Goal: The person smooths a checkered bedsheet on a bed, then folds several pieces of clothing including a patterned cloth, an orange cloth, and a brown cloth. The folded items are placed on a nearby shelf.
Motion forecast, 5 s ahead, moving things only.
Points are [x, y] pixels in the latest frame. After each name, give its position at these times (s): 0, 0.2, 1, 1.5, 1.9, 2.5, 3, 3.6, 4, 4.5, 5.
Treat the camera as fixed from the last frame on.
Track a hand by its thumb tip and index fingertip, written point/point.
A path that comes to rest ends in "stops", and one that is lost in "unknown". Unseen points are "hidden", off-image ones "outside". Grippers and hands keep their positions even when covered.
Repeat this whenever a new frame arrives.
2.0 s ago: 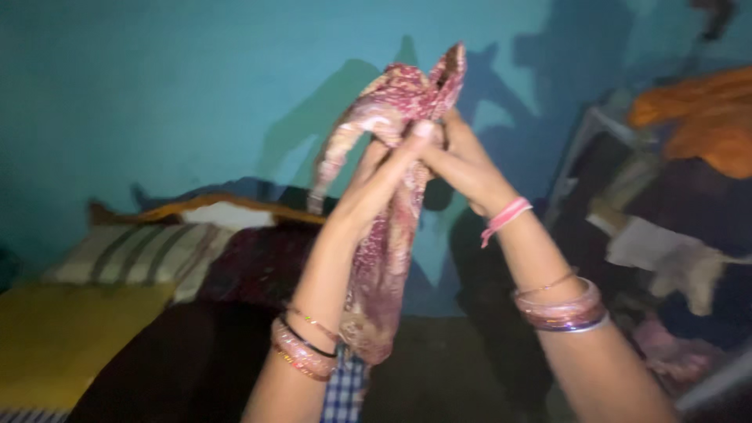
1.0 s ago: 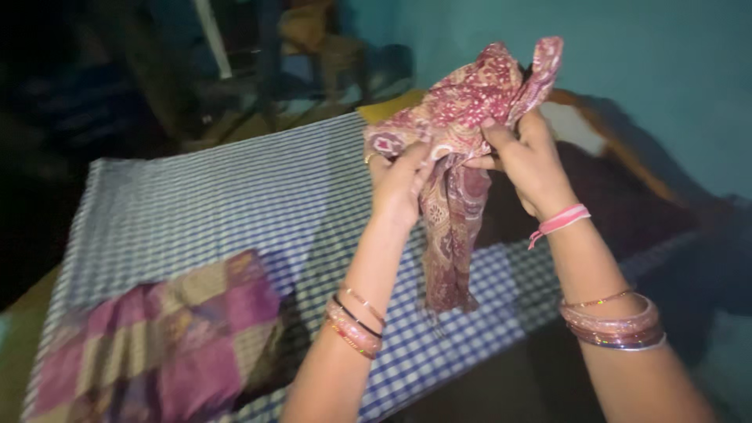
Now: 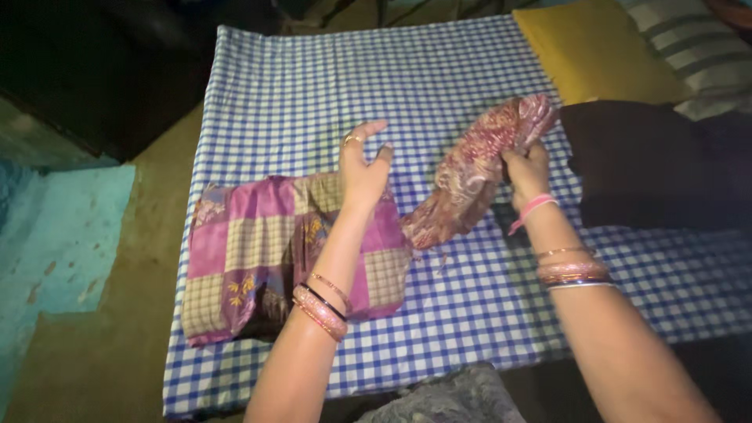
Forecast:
maroon paisley cloth: [477, 165] [475, 194] [443, 219] [447, 214] stops
pink patchwork pillowcase: [294, 256] [294, 256] [294, 256] [294, 256] [299, 204] [311, 102] [314, 114] [339, 131] [335, 114] [344, 125] [332, 137]
flat grey-brown pillow: hidden hidden hidden hidden hidden hidden hidden [323, 74] [309, 62] [296, 86] [248, 87]
left hand: [387, 152]/[382, 130] [359, 184]/[355, 173] [347, 258]/[320, 233] [371, 221]/[353, 210] [314, 142]/[308, 139] outside [208, 25]/[195, 35] [230, 37]/[228, 53] [243, 69]/[230, 70] [243, 88]/[237, 95] [211, 112]/[196, 96]
right hand: [504, 151]/[506, 133] [489, 175]/[488, 158] [392, 242]/[395, 239] [372, 223]/[369, 231] [332, 162]/[327, 161] [311, 76]/[293, 68] [314, 76]/[326, 65] [307, 113]/[294, 110] [300, 53]/[305, 55] [313, 89]/[296, 54] [250, 97]/[257, 83]

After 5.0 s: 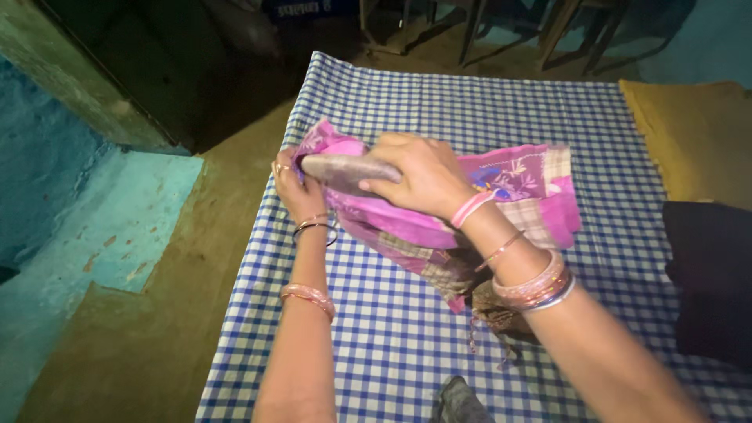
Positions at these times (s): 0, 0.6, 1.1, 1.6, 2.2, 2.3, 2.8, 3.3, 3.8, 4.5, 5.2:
pink patchwork pillowcase: [429, 223] [442, 229] [438, 231] [432, 230] [434, 237] [431, 232] [424, 233] [418, 218] [409, 196] [410, 201] [412, 209]
flat grey-brown pillow: [364, 176] [398, 166] [425, 179] [419, 171] [423, 181] [424, 180] [431, 183] [425, 153] [414, 126] [413, 112] [401, 118]
left hand: [307, 169]/[297, 153] [393, 190]/[389, 138] [366, 173]/[358, 146] [356, 164]/[348, 140] [353, 171]/[343, 152] [358, 172]/[347, 155] [356, 172]/[345, 148] [356, 141]/[344, 126] [356, 109]/[345, 106] [362, 139]/[343, 124] [360, 182]/[356, 195]
right hand: [365, 189]/[374, 171] [398, 182]/[414, 162] [495, 215]/[513, 188] [529, 199]/[526, 190] [533, 237]/[522, 205] [534, 241]/[524, 209] [529, 237]/[518, 205] [507, 191]/[523, 163] [486, 164]/[501, 142] [460, 149]/[475, 146] [451, 178]/[464, 181]

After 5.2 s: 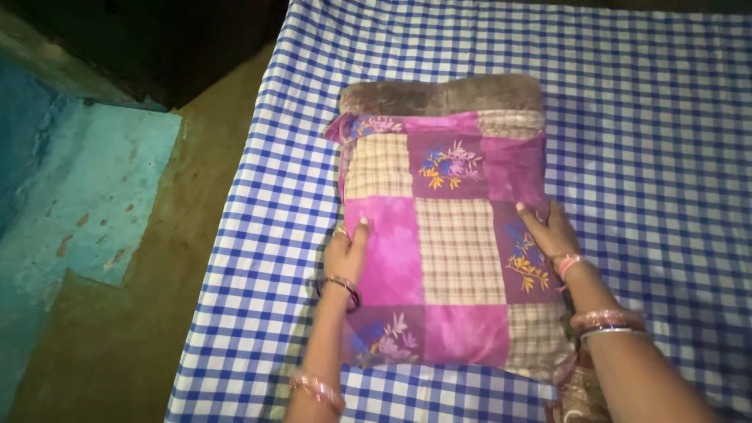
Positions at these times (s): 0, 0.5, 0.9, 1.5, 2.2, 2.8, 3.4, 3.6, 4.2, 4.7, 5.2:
pink patchwork pillowcase: [449, 244] [429, 338] [404, 398] outside [415, 421] [429, 383] [418, 397] [402, 403] outside outside outside
flat grey-brown pillow: [442, 99] [369, 195] [278, 300] [300, 284] [311, 328] [282, 338] [304, 322] [284, 339] [329, 312] [312, 330] [312, 339]
left hand: [366, 219]/[361, 231] [346, 369]/[346, 379] outside [240, 351]/[209, 348] [226, 334]/[216, 349] [352, 233]/[322, 208] [332, 226]/[318, 223] [297, 234]/[290, 234] [323, 226]/[287, 211] [382, 393]/[370, 355] outside
right hand: [518, 206]/[536, 203] [508, 262]/[512, 251] [426, 272]/[438, 254] outside outside [396, 251]/[405, 236] [369, 236]/[376, 241] [392, 253]/[400, 263] [474, 299]/[481, 301] [497, 359]/[515, 323] outside

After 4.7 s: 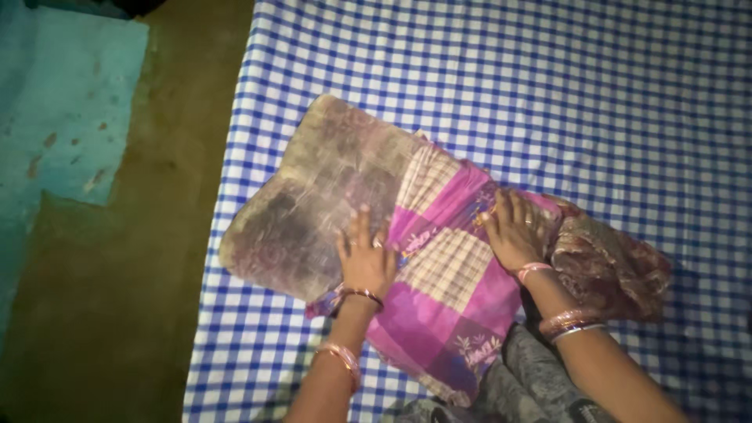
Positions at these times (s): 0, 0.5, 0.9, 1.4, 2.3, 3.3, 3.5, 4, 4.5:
pink patchwork pillowcase: [444, 270] [449, 272] [453, 279] [450, 282] [450, 277] [451, 278] [454, 292] [466, 303] [458, 313]
flat grey-brown pillow: [327, 200] [327, 207] [327, 207] [327, 207] [327, 207] [328, 217] [333, 228] [343, 229] [349, 234]
left hand: [392, 243]/[381, 215] [388, 302]/[359, 292] [378, 302]/[343, 305] [385, 322]/[355, 327] [445, 236]/[423, 177] [405, 147]/[390, 149] [397, 155]/[383, 153] [385, 153]/[371, 154] [398, 152]/[375, 159]
right hand: [485, 215]/[500, 190] [464, 306]/[502, 278] [466, 330]/[454, 327] [456, 320]/[432, 322] [479, 190]/[478, 185] [484, 199]/[493, 203] [519, 230]/[529, 238] [550, 255]/[546, 261] [443, 229]/[451, 184]

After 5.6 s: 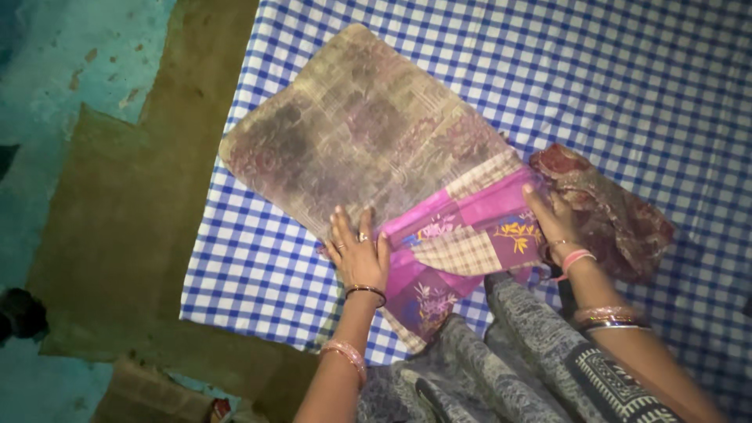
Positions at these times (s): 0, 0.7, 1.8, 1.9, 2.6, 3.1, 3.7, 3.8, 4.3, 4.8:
pink patchwork pillowcase: [452, 247] [441, 237] [482, 257] [471, 251] [451, 241] [460, 261] [486, 264] [490, 263] [485, 269] [492, 263]
flat grey-brown pillow: [367, 141] [360, 139] [368, 131] [361, 132] [365, 142] [350, 139] [371, 142] [371, 142] [367, 143] [368, 137]
left hand: [384, 235]/[366, 207] [337, 233]/[357, 232] [321, 204]/[329, 204] [329, 209]/[335, 208] [332, 228]/[343, 233] [322, 215]/[317, 220] [355, 198]/[340, 188] [397, 189]/[392, 171] [532, 158]/[511, 139] [499, 138]/[493, 129]
right hand: [526, 191]/[525, 191] [463, 252]/[492, 238] [582, 348]/[578, 342] [571, 337]/[576, 329] [453, 280]/[472, 282] [507, 330]/[523, 324] [556, 266]/[573, 248] [559, 230]/[577, 206] [531, 212]/[537, 189] [579, 246]/[566, 238]

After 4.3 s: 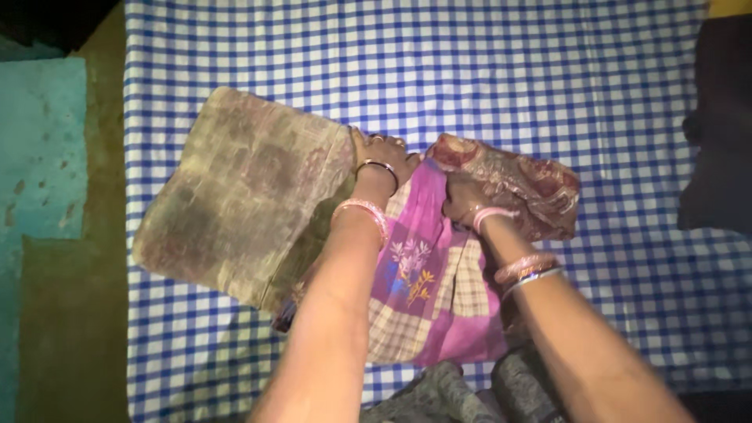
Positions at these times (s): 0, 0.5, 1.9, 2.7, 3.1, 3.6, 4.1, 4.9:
pink patchwork pillowcase: [425, 270] [416, 267] [425, 300] [432, 291] [426, 334] [418, 323] [405, 322] [404, 370]
flat grey-brown pillow: [259, 194] [247, 191] [276, 229] [265, 236] [286, 238] [301, 224] [300, 264] [292, 296]
left hand: [420, 155]/[399, 142] [373, 150]/[369, 142] [353, 340]/[319, 335] [401, 179]/[396, 169] [378, 164]/[365, 164] [330, 314]/[293, 296] [341, 335]/[331, 334] [313, 418]/[321, 399]
right hand: [447, 203]/[447, 178] [486, 224]/[475, 220] [394, 200]/[417, 180] [429, 197]/[433, 193] [458, 306]/[452, 285] [435, 237]/[449, 238] [402, 223]/[412, 208] [438, 293]/[436, 281]

